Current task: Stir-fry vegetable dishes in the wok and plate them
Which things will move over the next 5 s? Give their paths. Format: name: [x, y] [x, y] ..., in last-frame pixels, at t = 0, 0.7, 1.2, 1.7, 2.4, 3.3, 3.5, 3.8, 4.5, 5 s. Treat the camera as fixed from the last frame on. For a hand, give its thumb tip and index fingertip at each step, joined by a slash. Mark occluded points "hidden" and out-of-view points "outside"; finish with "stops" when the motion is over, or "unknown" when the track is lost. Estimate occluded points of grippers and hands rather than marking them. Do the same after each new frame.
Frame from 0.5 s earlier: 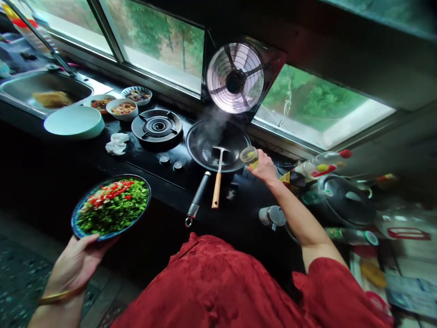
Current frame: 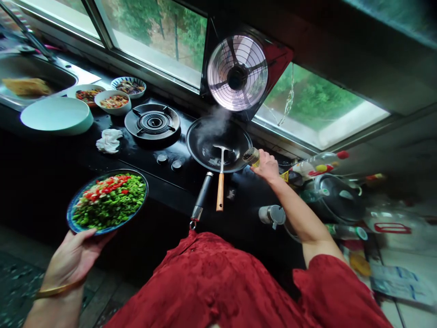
blue-and-white patterned plate: [108, 201] [111, 202] [140, 195] [170, 188] [195, 139] [191, 135] [184, 134] [175, 136] [196, 126] [199, 124]
small glass jar: [252, 158] [264, 157] [372, 252] hidden hidden hidden hidden hidden hidden hidden
metal spatula with wooden handle: [221, 175] [221, 175] [221, 175] [221, 175] [254, 174] [249, 188] [248, 165] [245, 154] [248, 181] [251, 160]
right hand: [252, 167]/[259, 151] [255, 161]/[268, 150] [357, 247]/[388, 250] [369, 272]/[394, 263] [259, 181]/[256, 178] [259, 208]/[253, 208] [257, 181]/[254, 179] [256, 162]/[253, 162] [261, 202]/[254, 200] [263, 166]/[259, 165]

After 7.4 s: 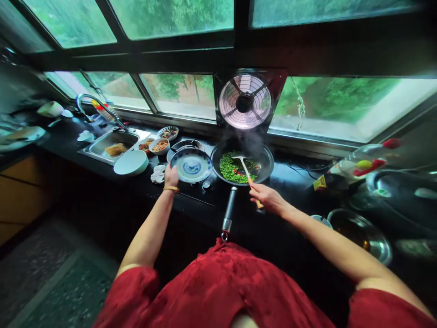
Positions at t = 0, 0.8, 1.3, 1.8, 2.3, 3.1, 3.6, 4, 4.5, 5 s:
metal spatula with wooden handle: [249, 178] [236, 176] [258, 155] [236, 164] [275, 149] [244, 160] [270, 177] [262, 164] [264, 158] [272, 157]
right hand: [255, 198]/[250, 196] [253, 193]/[246, 191] [265, 153]/[268, 154] [247, 171]/[246, 169] [274, 148]/[277, 148] [255, 170]/[254, 168] [282, 187]/[277, 183] [271, 164]/[272, 164] [269, 163]/[268, 161] [273, 157]/[273, 155]

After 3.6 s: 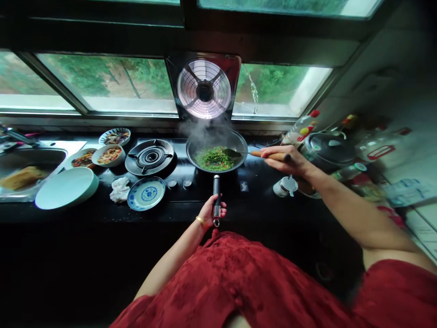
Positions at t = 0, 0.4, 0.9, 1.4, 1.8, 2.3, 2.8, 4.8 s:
metal spatula with wooden handle: [255, 153] [244, 145] [245, 139] [250, 137] [239, 151] [272, 149] outside [377, 156]
left hand: [217, 195]/[223, 195] [218, 195]/[223, 196] [218, 196]/[223, 197] [203, 199]/[201, 201] [194, 198]/[195, 193] [214, 183]/[214, 181] [328, 152]/[330, 150] unknown
right hand: [268, 158]/[263, 157] [252, 143]/[252, 143] [251, 142]/[249, 141] [251, 137]/[250, 135] [248, 163]/[243, 160] [283, 155]/[283, 153] outside [405, 160]/[403, 162]

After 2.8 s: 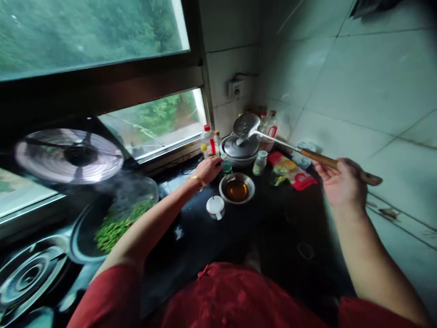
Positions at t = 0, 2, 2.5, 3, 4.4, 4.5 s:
metal spatula with wooden handle: [300, 151] [269, 142] [249, 127] [145, 202] [181, 202] [180, 205]
metal pot lid: [240, 146] hidden hidden [33, 183] [245, 146] [242, 148]
right hand: [334, 163]/[337, 163] [285, 138]/[286, 140] [265, 113]/[266, 112] [163, 208]/[162, 205] [211, 216]/[208, 221] [208, 213]/[203, 219]

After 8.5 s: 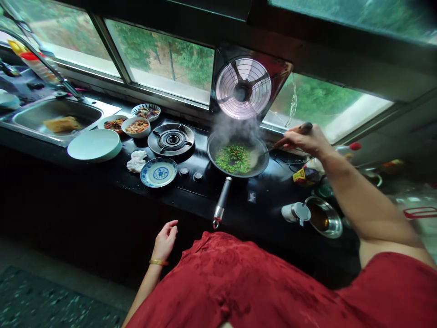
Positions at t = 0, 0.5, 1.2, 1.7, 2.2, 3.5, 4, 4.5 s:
metal spatula with wooden handle: [279, 144] [255, 137] [280, 139] [265, 135] [260, 159] hidden [256, 152] [268, 144]
left hand: [177, 226]/[178, 222] [175, 228]/[175, 221] [175, 226]/[175, 220] [172, 229]/[173, 224] [173, 230]/[172, 224] [174, 229]/[176, 232] [170, 234]/[173, 228] [173, 229]/[174, 225]
right hand: [284, 135]/[283, 135] [264, 143]/[264, 139] [283, 141]/[282, 140] [272, 137]/[270, 135] [276, 161]/[269, 159] unknown

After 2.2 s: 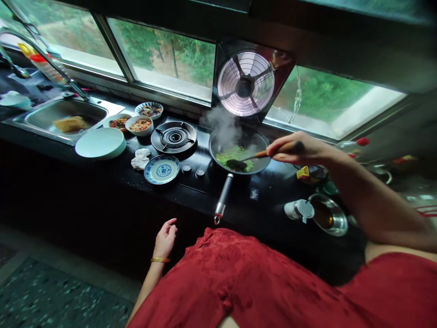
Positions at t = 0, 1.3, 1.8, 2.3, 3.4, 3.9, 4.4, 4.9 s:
metal spatula with wooden handle: [261, 155] hidden [257, 148] [270, 140] [280, 139] [275, 144] [235, 173] [203, 173]
left hand: [175, 225]/[175, 220] [177, 225]/[179, 227] [173, 230]/[176, 223] [176, 224]/[178, 220] [170, 227]/[173, 222] [177, 230]/[181, 224] [150, 241]/[156, 234] [18, 283]/[39, 272]

